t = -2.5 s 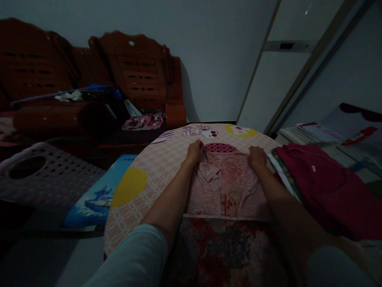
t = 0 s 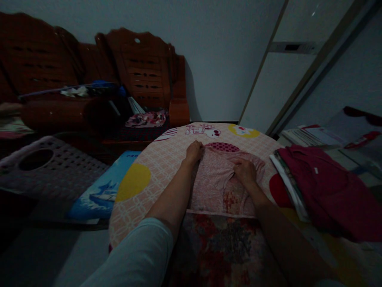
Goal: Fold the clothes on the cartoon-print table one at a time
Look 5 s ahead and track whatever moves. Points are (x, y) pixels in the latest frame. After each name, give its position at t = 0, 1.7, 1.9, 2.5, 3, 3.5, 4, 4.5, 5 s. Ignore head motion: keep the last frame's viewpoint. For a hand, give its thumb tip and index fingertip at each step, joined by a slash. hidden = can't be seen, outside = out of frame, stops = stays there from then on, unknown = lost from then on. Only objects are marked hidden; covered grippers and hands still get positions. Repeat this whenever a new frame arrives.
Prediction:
pink floral shirt: (223, 209) (232, 212) (231, 212) (230, 212) (230, 212) (230, 212) (231, 212) (229, 211) (227, 212)
right hand: (237, 166)/(233, 163) (262, 152)/(259, 149) (263, 157)/(260, 152) (255, 159)/(248, 155) (255, 157)/(249, 152) (254, 154)/(252, 153) (250, 156)/(246, 155) (251, 174)/(245, 173) (251, 224)/(248, 213)

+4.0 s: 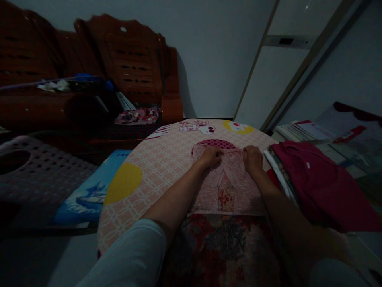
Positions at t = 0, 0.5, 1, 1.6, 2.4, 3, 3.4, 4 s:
pink floral shirt: (226, 209) (224, 209) (222, 210) (223, 211) (225, 212) (226, 178) stops
left hand: (219, 159)/(223, 155) (213, 144)/(215, 143) (216, 207)/(217, 206) (207, 225)/(208, 219) (207, 204)/(208, 204) (211, 141)/(212, 139) (217, 158)/(219, 149) (216, 167)/(214, 155)
right hand: (244, 152)/(241, 152) (245, 171)/(240, 170) (245, 220)/(242, 209) (249, 223)/(248, 219) (259, 211)/(255, 213) (248, 146)/(244, 144) (230, 159)/(229, 153) (237, 172)/(238, 161)

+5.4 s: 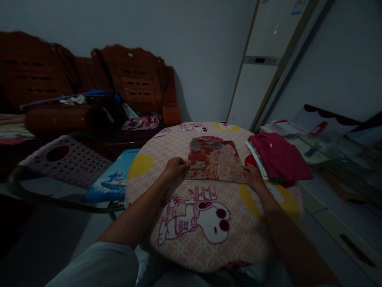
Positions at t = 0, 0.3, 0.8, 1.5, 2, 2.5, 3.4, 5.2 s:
left hand: (188, 166)/(186, 166) (190, 169)/(186, 170) (194, 174)/(195, 163) (193, 171)/(187, 172) (188, 172)/(188, 167) (196, 166)/(198, 164) (192, 178)/(196, 165) (193, 141)/(192, 138)
right hand: (243, 171)/(240, 169) (243, 170)/(243, 173) (241, 172)/(242, 165) (242, 176)/(241, 171) (242, 176)/(241, 173) (242, 168)/(240, 164) (233, 175)/(232, 173) (230, 145)/(233, 142)

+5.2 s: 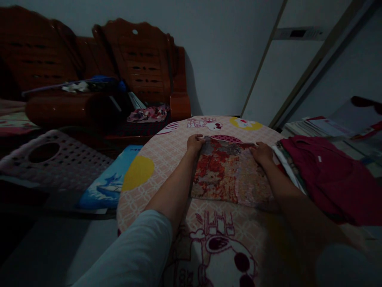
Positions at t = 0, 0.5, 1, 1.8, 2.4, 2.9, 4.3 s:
pink floral shirt: (232, 173) (232, 174) (233, 174) (235, 181) stops
left hand: (204, 141)/(203, 136) (207, 141)/(204, 138) (206, 140)/(205, 132) (203, 172)/(212, 162) (208, 178)/(208, 179) (219, 181)/(222, 180) (227, 182)/(232, 183)

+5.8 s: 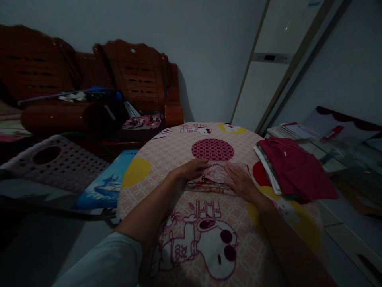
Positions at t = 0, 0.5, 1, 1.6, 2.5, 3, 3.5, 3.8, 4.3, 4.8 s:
left hand: (202, 171)/(211, 166) (192, 169)/(185, 173) (190, 181)/(184, 180) (198, 184)/(198, 181) (203, 178)/(203, 181) (219, 178)/(223, 169) (220, 179)/(224, 167) (221, 181)/(227, 168) (220, 181)/(227, 172) (220, 182)/(228, 173)
right hand: (226, 182)/(224, 167) (226, 183)/(224, 168) (226, 183)/(223, 168) (226, 183)/(224, 168) (226, 183)/(224, 168) (245, 173)/(242, 172) (241, 186)/(240, 186) (242, 185)/(242, 185) (245, 185)/(243, 186) (251, 168)/(249, 172)

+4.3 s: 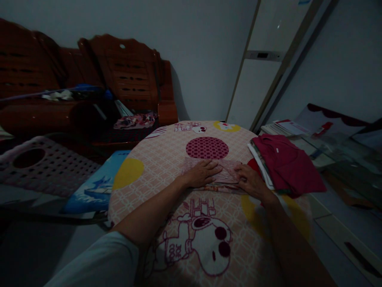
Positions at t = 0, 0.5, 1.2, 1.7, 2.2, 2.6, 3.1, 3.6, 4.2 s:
left hand: (214, 180)/(222, 170) (215, 180)/(222, 171) (215, 180)/(222, 172) (216, 179)/(222, 167) (208, 172)/(209, 161) (203, 165)/(206, 160) stops
right hand: (239, 182)/(237, 183) (245, 165)/(243, 169) (239, 164)/(236, 158) (221, 172)/(220, 161) (228, 171)/(226, 164) (244, 163)/(240, 167) (241, 166)/(236, 163) stops

